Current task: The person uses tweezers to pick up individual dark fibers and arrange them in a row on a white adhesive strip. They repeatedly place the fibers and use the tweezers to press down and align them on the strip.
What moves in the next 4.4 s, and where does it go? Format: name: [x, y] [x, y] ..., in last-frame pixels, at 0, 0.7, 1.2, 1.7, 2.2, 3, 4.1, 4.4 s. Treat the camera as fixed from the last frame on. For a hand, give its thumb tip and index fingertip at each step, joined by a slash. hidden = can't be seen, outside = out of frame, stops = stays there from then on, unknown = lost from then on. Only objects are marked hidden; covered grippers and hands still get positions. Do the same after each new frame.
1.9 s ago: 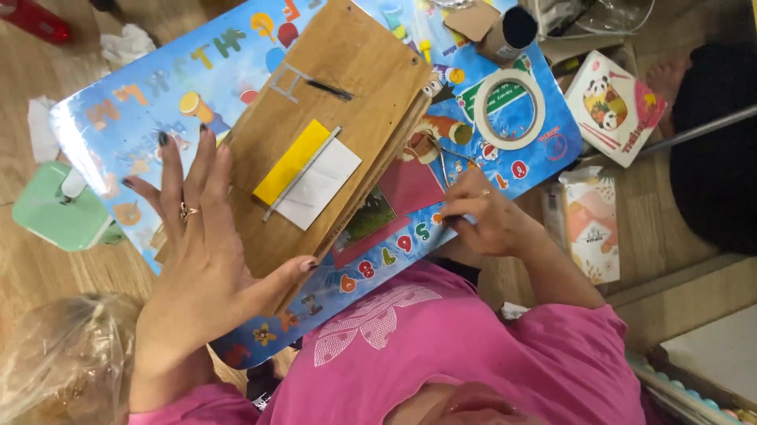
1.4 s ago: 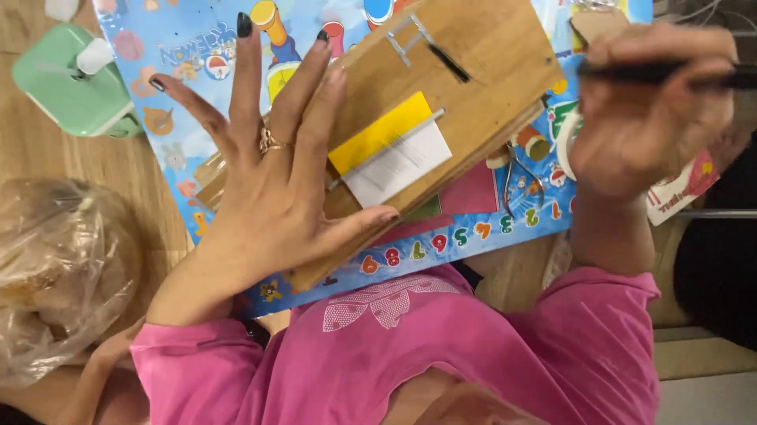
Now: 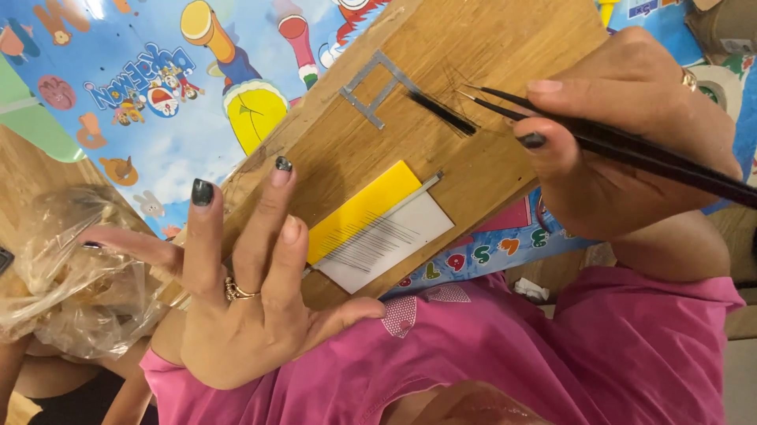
black tweezers: [621, 144] [635, 72] [631, 74] [636, 68] [639, 70] [658, 116] [602, 138] [670, 196]
left hand: [408, 324]/[295, 220] [397, 321]/[293, 221] [387, 313]/[292, 218] [385, 311]/[294, 216] [385, 308]/[295, 216] [385, 321]/[297, 215] [380, 324]/[298, 226] [397, 330]/[322, 232]
right hand: [534, 118]/[549, 94] [604, 51]/[589, 41] [568, 61]/[560, 51] [569, 49]/[570, 48] [573, 51]/[578, 50] [584, 78]/[578, 89] [480, 110]/[478, 155] [542, 153]/[529, 192]

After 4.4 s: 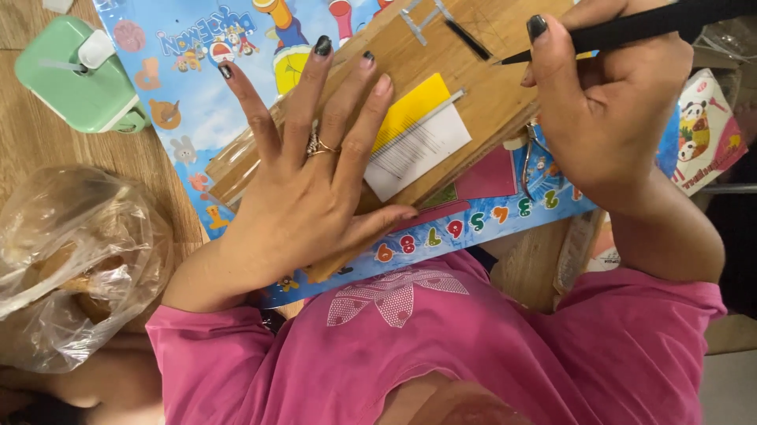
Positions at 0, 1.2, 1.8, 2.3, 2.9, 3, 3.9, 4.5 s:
black tweezers: [633, 27] [644, 56] [637, 53] [635, 55] [637, 56] [636, 53] [645, 55] [656, 55]
yellow and white card with adhesive strip: [412, 137] [412, 137] [412, 137] [412, 137] [412, 137] [402, 125] [391, 119] [385, 116]
left hand: [428, 210]/[384, 85] [424, 183]/[370, 73] [404, 185]/[366, 125] [398, 186]/[356, 132] [393, 191]/[342, 123] [387, 189]/[335, 126] [331, 156]/[329, 116] [329, 145]/[342, 135]
right hand: [548, 14]/[538, 58] [591, 45]/[574, 56] [587, 51]/[572, 55] [587, 55]/[574, 58] [589, 52]/[574, 53] [587, 51]/[570, 56] [597, 51]/[579, 56] [607, 49]/[588, 54]

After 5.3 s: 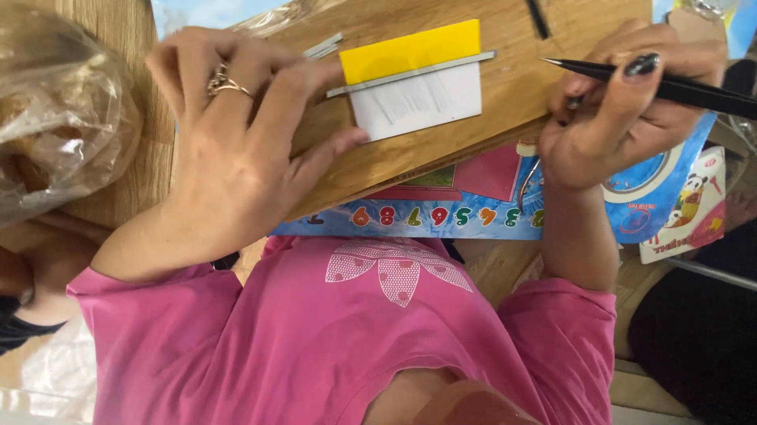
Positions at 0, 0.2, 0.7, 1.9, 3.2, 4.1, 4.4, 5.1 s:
black tweezers: [662, 86] [655, 81] [681, 82] [587, 92] outside [600, 92] [587, 91] [581, 96]
yellow and white card with adhesive strip: [413, 80] [432, 78] stops
single dark fiber: hidden hidden hidden hidden outside [466, 81] [457, 80] [457, 79]
left hand: [374, 122]/[329, 75] [377, 174]/[329, 88] [398, 155]/[326, 70] [438, 155]/[405, 65] [454, 167]/[418, 54] [432, 117]/[411, 61] [436, 121]/[411, 62] [434, 121]/[416, 56]
right hand: [649, 57]/[639, 63] [654, 47]/[640, 66] [652, 46]/[639, 59] [543, 65]/[540, 90] outside [561, 56]/[541, 118] [551, 56]/[537, 118] [550, 63]/[549, 119]

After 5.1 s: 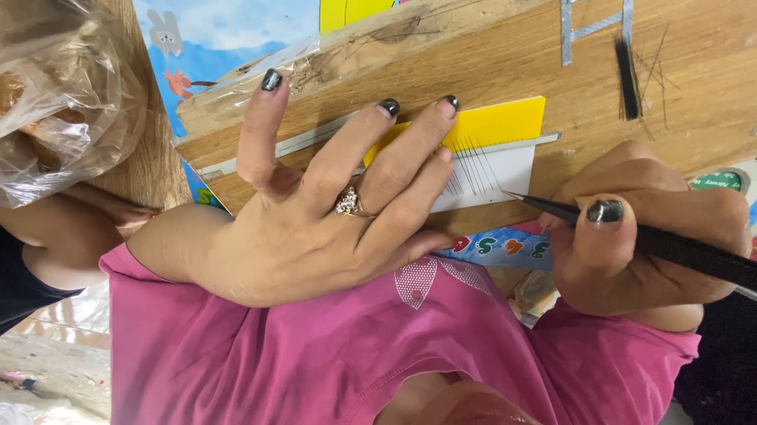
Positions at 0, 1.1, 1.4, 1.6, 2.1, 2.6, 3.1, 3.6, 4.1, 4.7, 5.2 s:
black tweezers: [645, 238] [637, 229] [669, 224] outside outside outside outside outside outside outside outside
left hand: [452, 236]/[438, 150] [479, 275]/[481, 142] [473, 282]/[474, 140] [471, 292]/[484, 154] [477, 288]/[476, 138] [472, 290]/[460, 132] [473, 280]/[455, 129] [471, 273]/[448, 124] [471, 286]/[457, 130] [470, 288]/[469, 136] [468, 280]/[470, 144]
right hand: [613, 199]/[596, 233] [586, 183]/[580, 224] [585, 194]/[599, 201] outside outside [725, 163]/outside outside [737, 94]/[744, 103] [740, 94]/[743, 97] outside outside

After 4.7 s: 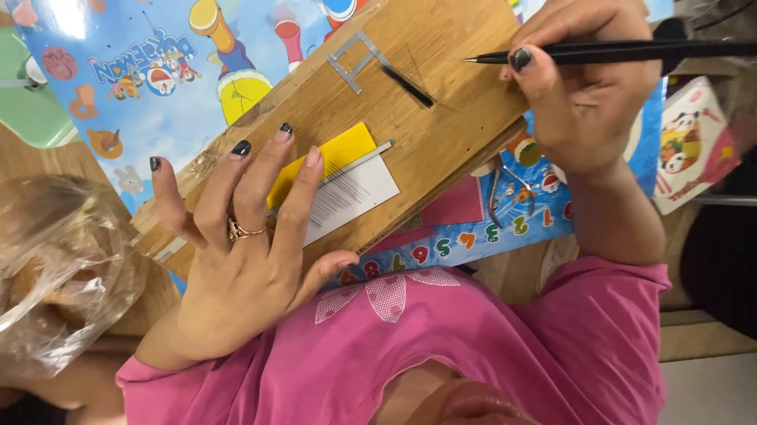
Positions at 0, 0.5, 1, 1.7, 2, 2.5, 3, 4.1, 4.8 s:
black tweezers: [603, 52] [539, 140] [604, 18] [575, 14] [572, 16] outside outside [508, 86] [518, 83]
left hand: [362, 261]/[313, 157] [362, 257]/[312, 161] [355, 257]/[309, 163] [355, 257]/[309, 162] [355, 255]/[311, 162] [341, 249]/[295, 171] [343, 263]/[295, 178] [368, 253]/[323, 167] [370, 246]/[326, 163]
right hand: [528, 38]/[536, 41] [495, 75]/[518, 84] [523, 24]/[531, 25] [529, 24]/[535, 18] [528, 33]/[530, 19] [521, 11]/[522, 3] [541, 10]/[542, 8] [422, 62]/[431, 70] [427, 63]/[442, 77]

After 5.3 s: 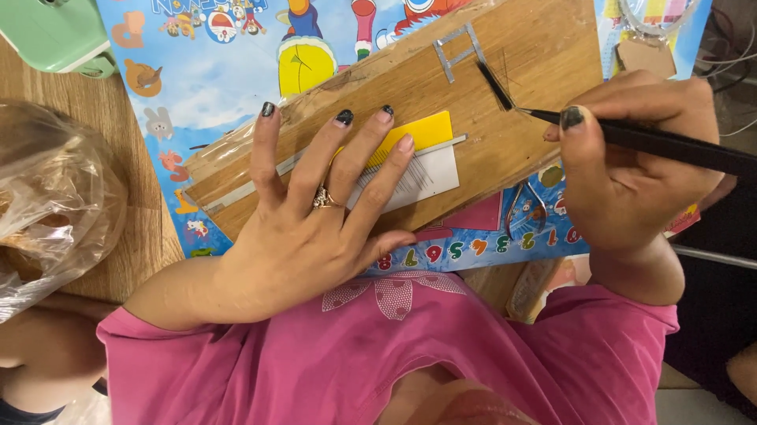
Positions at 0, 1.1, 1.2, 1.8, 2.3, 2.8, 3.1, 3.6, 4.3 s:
black tweezers: [645, 139] [545, 167] [512, 184] [570, 200] [564, 188] [547, 204] [544, 205] stops
single dark fiber: hidden hidden hidden [490, 109] [437, 162] [428, 160] [426, 161] [427, 160] [433, 165]
left hand: [424, 232]/[407, 145] [422, 235]/[407, 148] [425, 239]/[406, 148] [422, 237]/[403, 150] [416, 210]/[386, 160] [413, 204]/[388, 157] [414, 205]/[388, 156] [412, 204]/[388, 155] [447, 251]/[418, 144]
right hand: [578, 103]/[586, 116] [508, 126]/[517, 175] [489, 130]/[500, 133] [541, 157]/[571, 219] [516, 173]/[514, 190] [494, 190]/[497, 214] [491, 191]/[494, 214] [489, 193]/[494, 206] [486, 188]/[490, 203]

